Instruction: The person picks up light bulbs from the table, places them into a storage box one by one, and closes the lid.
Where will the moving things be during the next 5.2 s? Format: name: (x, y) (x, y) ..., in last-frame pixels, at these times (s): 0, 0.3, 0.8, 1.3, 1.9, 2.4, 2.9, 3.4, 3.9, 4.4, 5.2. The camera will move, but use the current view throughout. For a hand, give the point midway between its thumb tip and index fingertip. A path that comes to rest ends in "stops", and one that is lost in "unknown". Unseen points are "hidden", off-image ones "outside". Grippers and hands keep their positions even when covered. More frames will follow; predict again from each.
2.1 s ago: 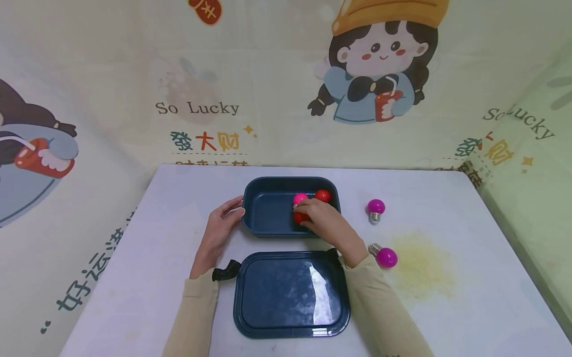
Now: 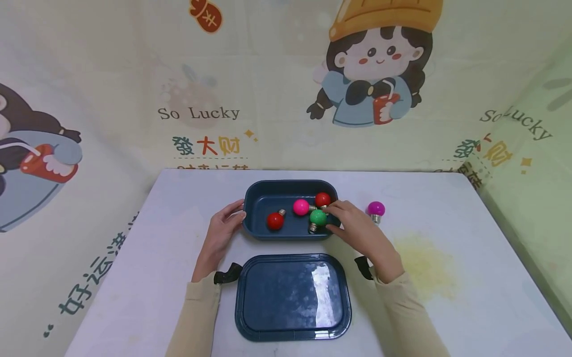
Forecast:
purple light bulb: (386, 259) (386, 259) (386, 259) (386, 259) (380, 251) (381, 250) (376, 239) (364, 231) (351, 222) (333, 215) (309, 215)
right hand: (326, 224) (340, 228) (356, 234) (368, 246) (374, 257) (374, 257) (369, 244) (357, 236) (343, 227) (323, 220) (301, 220)

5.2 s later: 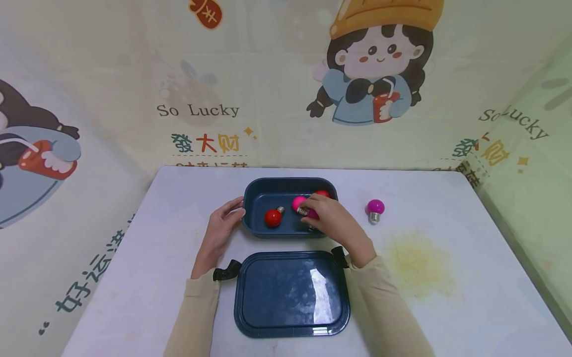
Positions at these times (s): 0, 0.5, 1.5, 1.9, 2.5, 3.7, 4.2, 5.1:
purple light bulb: (309, 213) (298, 215) (291, 218) (293, 218) (294, 226) stops
right hand: (300, 218) (290, 221) (285, 223) (286, 222) (302, 218) (343, 209) (359, 207) (374, 208)

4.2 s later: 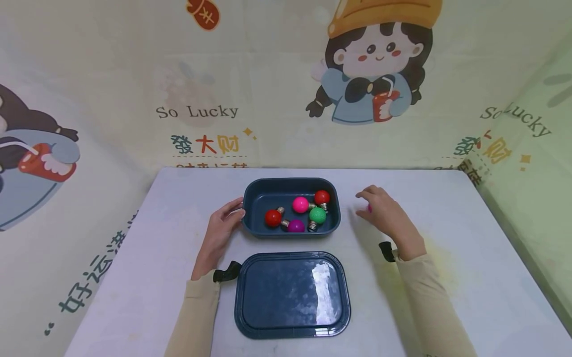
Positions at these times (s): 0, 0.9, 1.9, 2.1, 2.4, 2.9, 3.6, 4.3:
purple light bulb: (369, 207) (375, 208) (373, 204) (369, 203) (360, 201) (343, 199) (320, 203) (303, 208)
right hand: (359, 207) (374, 208) (371, 205) (367, 204) (358, 202) (340, 201) (317, 206) (300, 213)

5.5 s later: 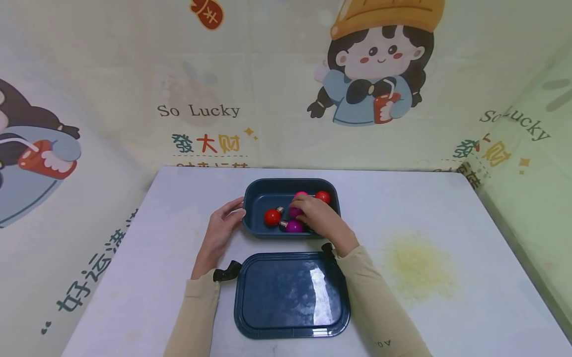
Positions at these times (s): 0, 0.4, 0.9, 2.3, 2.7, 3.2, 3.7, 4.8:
left hand: (242, 205) (243, 205) (244, 205) (232, 226) (231, 238) (235, 250) (239, 261) (248, 270)
right hand: (292, 217) (290, 217) (295, 215) (334, 225) (347, 235) (344, 251) (336, 261) (341, 259)

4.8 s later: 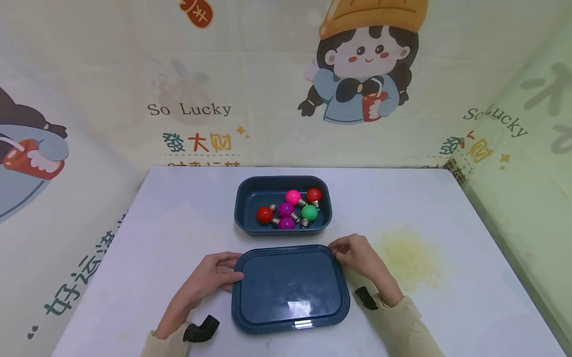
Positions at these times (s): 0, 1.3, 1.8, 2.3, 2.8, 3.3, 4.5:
dark blue box lid: (290, 288) (285, 259) (286, 244) (289, 230) (288, 223) (291, 227) (289, 218)
left hand: (241, 267) (230, 250) (228, 238) (225, 228) (224, 224) (225, 222) (233, 215)
right hand: (333, 254) (338, 243) (343, 233) (348, 223) (353, 220) (349, 221) (341, 213)

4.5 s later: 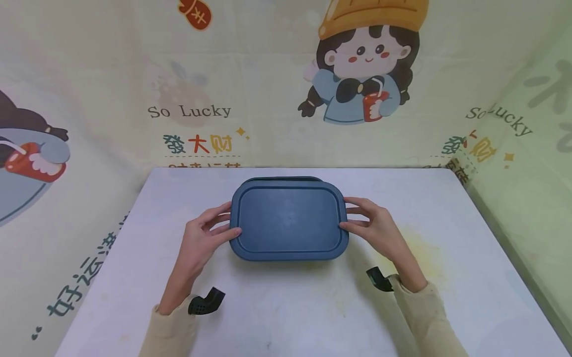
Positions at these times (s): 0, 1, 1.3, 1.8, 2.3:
dark blue box lid: (289, 220) (284, 201) stops
left hand: (233, 217) (235, 196) stops
right hand: (342, 215) (330, 193) stops

